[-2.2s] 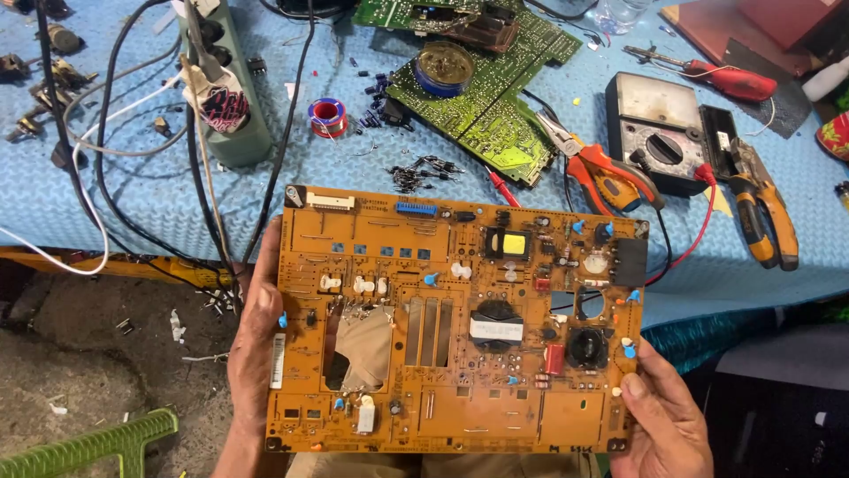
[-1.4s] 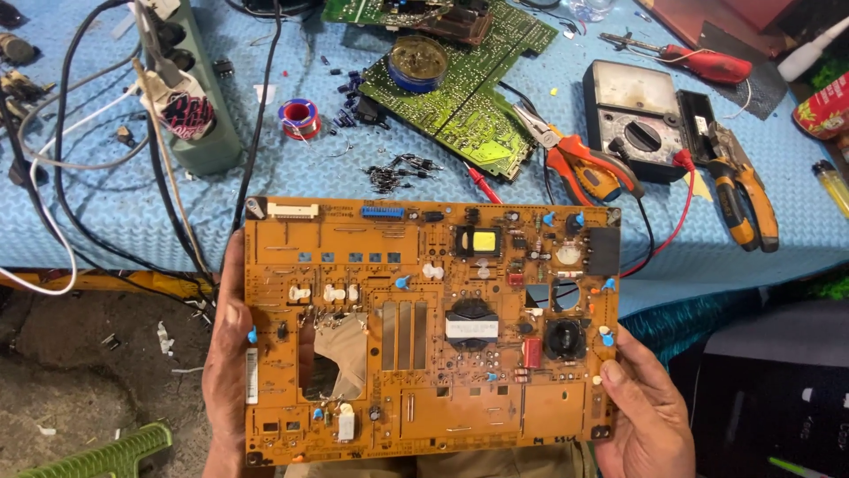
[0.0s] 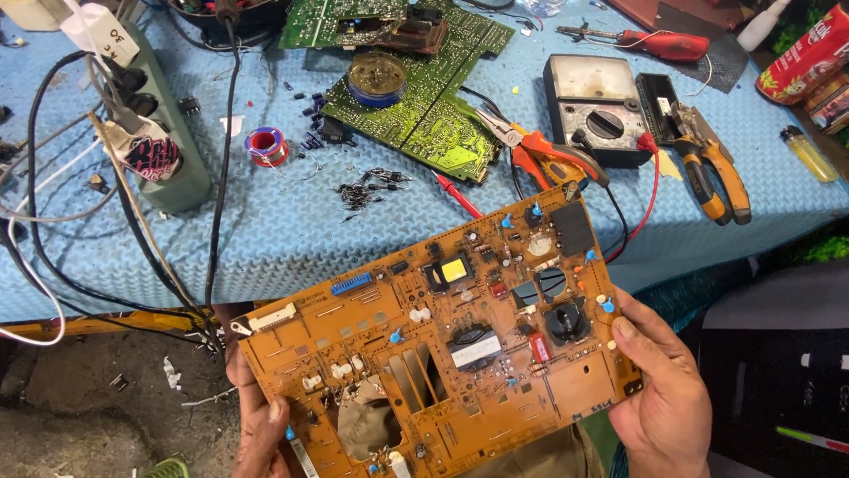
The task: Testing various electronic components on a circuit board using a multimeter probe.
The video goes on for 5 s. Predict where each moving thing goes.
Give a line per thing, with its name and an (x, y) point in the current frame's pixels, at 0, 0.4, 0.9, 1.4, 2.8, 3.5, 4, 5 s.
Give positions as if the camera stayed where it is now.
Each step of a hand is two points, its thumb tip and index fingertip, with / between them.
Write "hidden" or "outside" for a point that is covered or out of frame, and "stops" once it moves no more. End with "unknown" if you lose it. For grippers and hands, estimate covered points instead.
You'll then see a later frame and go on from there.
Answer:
large orange circuit board: (435, 348) (433, 351) (429, 352) (410, 358) (397, 350) (395, 241) (384, 222) (305, 154)
left hand: (282, 389)/(249, 341) (278, 387)/(252, 337) (269, 392)/(238, 343) (241, 403)/(212, 359) (217, 388)/(201, 339) (221, 247)/(197, 190) (216, 216)/(195, 162) (88, 168)/(22, 129)
right hand: (622, 326)/(618, 295) (619, 330)/(613, 299) (616, 330)/(606, 299) (595, 329)/(595, 297) (564, 325)/(567, 291) (542, 244)/(561, 212) (537, 237)/(547, 208) (519, 258)/(527, 245)

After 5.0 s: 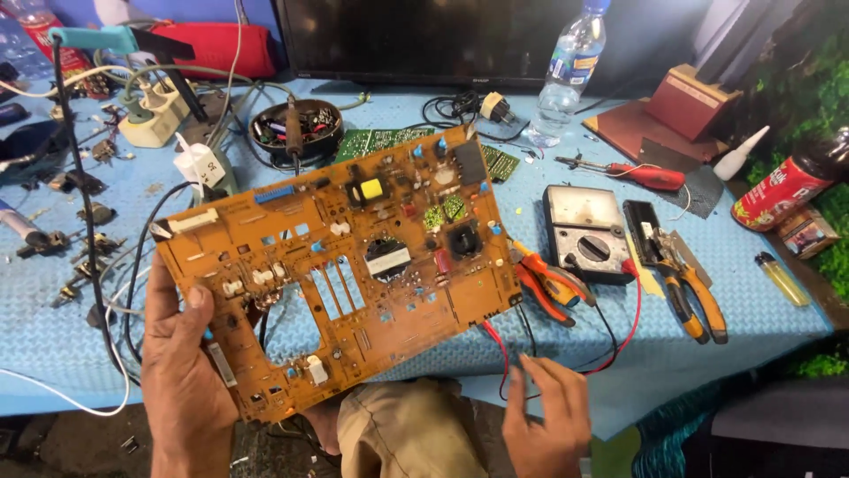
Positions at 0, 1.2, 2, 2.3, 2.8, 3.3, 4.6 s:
large orange circuit board: (348, 275) (413, 288) stops
red multimeter probe: (495, 336) (610, 354) (500, 226) (483, 245) (471, 244) stops
left hand: (198, 294)/(156, 261) (288, 289)/(264, 255) (298, 281)/(282, 251) (299, 279)/(302, 255) (314, 294)/(296, 255) (314, 297)/(295, 259) (310, 294)/(289, 255)
right hand: (517, 369)/(523, 359) (648, 381)/(637, 399) (510, 268)/(510, 253) (481, 267)/(489, 252) (468, 252)/(474, 241) (465, 249)/(465, 237) (462, 247)/(463, 238)

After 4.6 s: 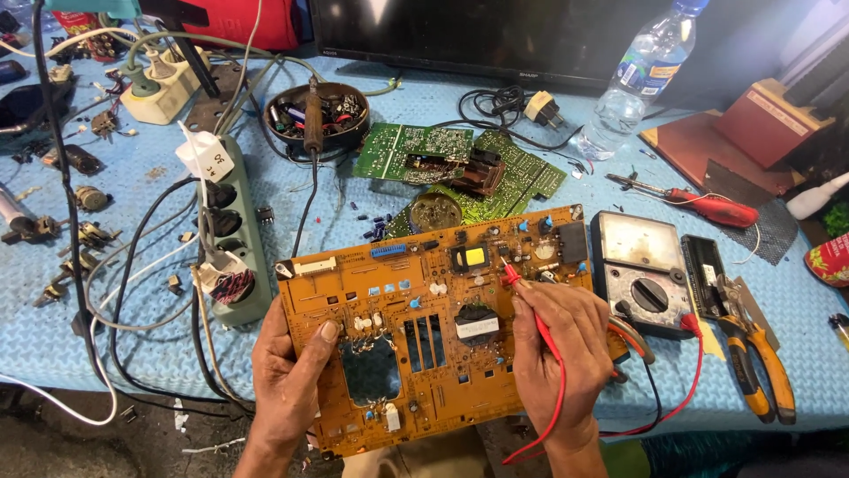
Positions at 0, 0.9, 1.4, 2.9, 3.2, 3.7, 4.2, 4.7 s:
red multimeter probe: (533, 311) (535, 316) (564, 307) (521, 330) (522, 329) (534, 337) (538, 331) (546, 336)
left hand: (327, 330)/(306, 278) (328, 330)/(311, 279) (331, 329)/(313, 282) (335, 333)/(325, 286) stops
right hand: (516, 302)/(518, 291) (518, 303)/(522, 290) (549, 291)/(552, 280) (504, 328)/(508, 323) (509, 326)/(512, 319) (525, 327)/(524, 325) (531, 319)/(530, 319) (542, 329)/(542, 323)

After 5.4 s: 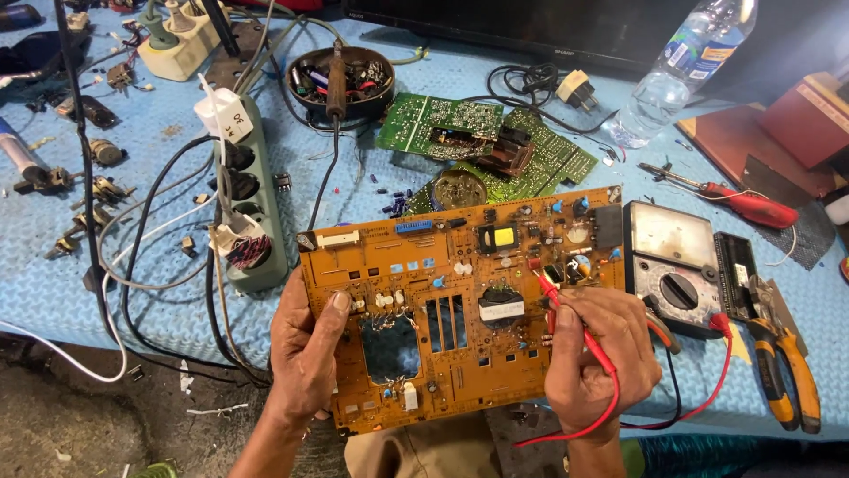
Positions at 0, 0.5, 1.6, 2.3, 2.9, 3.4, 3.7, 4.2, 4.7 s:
red multimeter probe: (574, 321) (578, 319) (583, 299) (603, 308) (601, 308) (604, 309) (606, 312) (610, 318) (612, 321)
right hand: (567, 311)/(565, 305) (561, 304)/(560, 297) (571, 285)/(568, 281) (599, 290)/(589, 288) (596, 292)/(588, 288) (599, 292)/(593, 289) (602, 295)/(595, 295) (610, 299)/(596, 304) (614, 300)/(602, 309)

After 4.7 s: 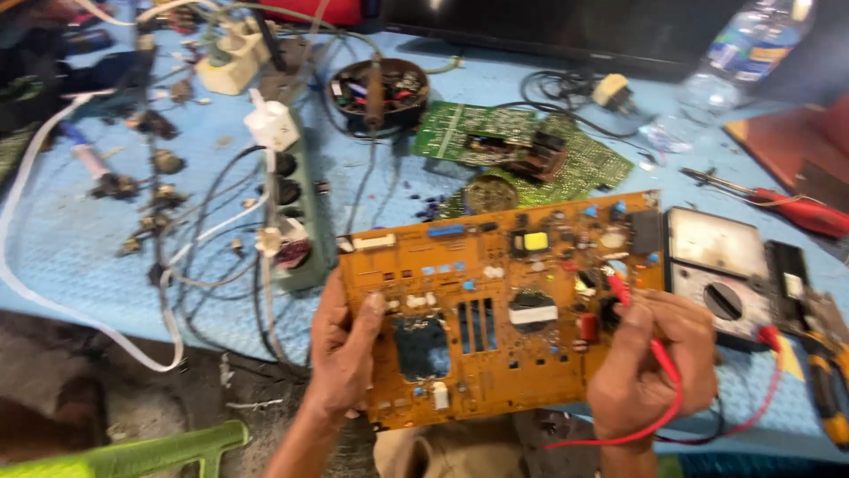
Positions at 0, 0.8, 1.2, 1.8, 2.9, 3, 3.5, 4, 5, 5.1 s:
red multimeter probe: (643, 327) (655, 323) (655, 311) (661, 329) (664, 339) (666, 346) (614, 419) (599, 426) (575, 419) (577, 418)
left hand: (377, 297)/(373, 253) (373, 295)/(376, 269) (371, 299)/(357, 252) (370, 301)/(355, 250) (375, 297)/(366, 250) (373, 302)/(339, 247) (379, 302)/(339, 244) (381, 302)/(327, 255) (390, 297)/(389, 254) (391, 291)/(392, 259)
right hand: (646, 305)/(634, 315) (650, 305)/(638, 309) (647, 300)/(641, 295) (663, 310)/(644, 312) (668, 321)/(641, 322) (661, 325)/(641, 324) (613, 410)/(606, 395) (598, 424)/(588, 411) (559, 414)/(562, 400) (562, 415)/(565, 397)

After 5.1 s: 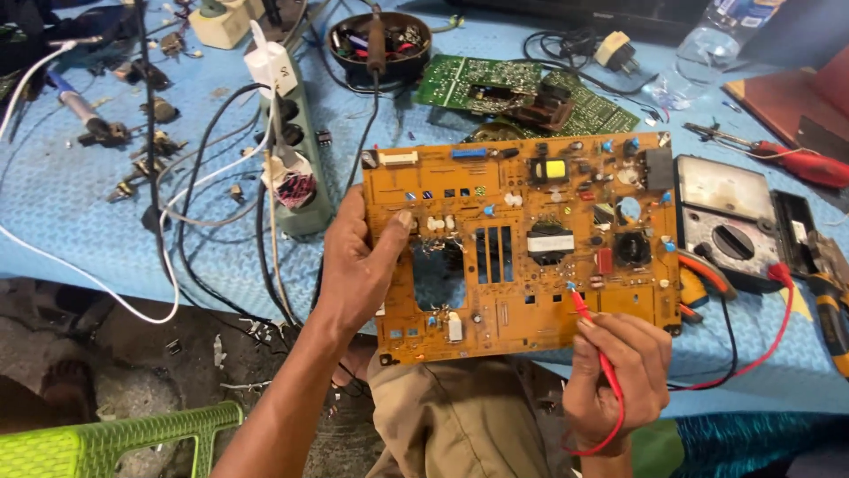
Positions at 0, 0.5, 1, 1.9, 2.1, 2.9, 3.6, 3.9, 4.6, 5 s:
red multimeter probe: (596, 341) (594, 357) (589, 345) (592, 344) (593, 345) (591, 344) (573, 338) (573, 329) (582, 331) (576, 336)
left hand: (404, 216)/(404, 187) (401, 219)/(399, 187) (401, 219)/(403, 197) (399, 221)/(380, 249) (399, 220)/(372, 254) (400, 220)/(394, 235) (402, 223)/(396, 191) (401, 223)/(399, 197) (403, 223)/(397, 189) (402, 225)/(395, 187)
right hand: (581, 338)/(582, 324) (581, 343)/(588, 332) (576, 328)/(582, 325) (576, 329)/(580, 326) (578, 329)/(579, 326) (574, 328)/(579, 324) (553, 323)/(566, 315) (556, 315)/(564, 307) (566, 312)/(573, 308) (560, 319)/(568, 315)

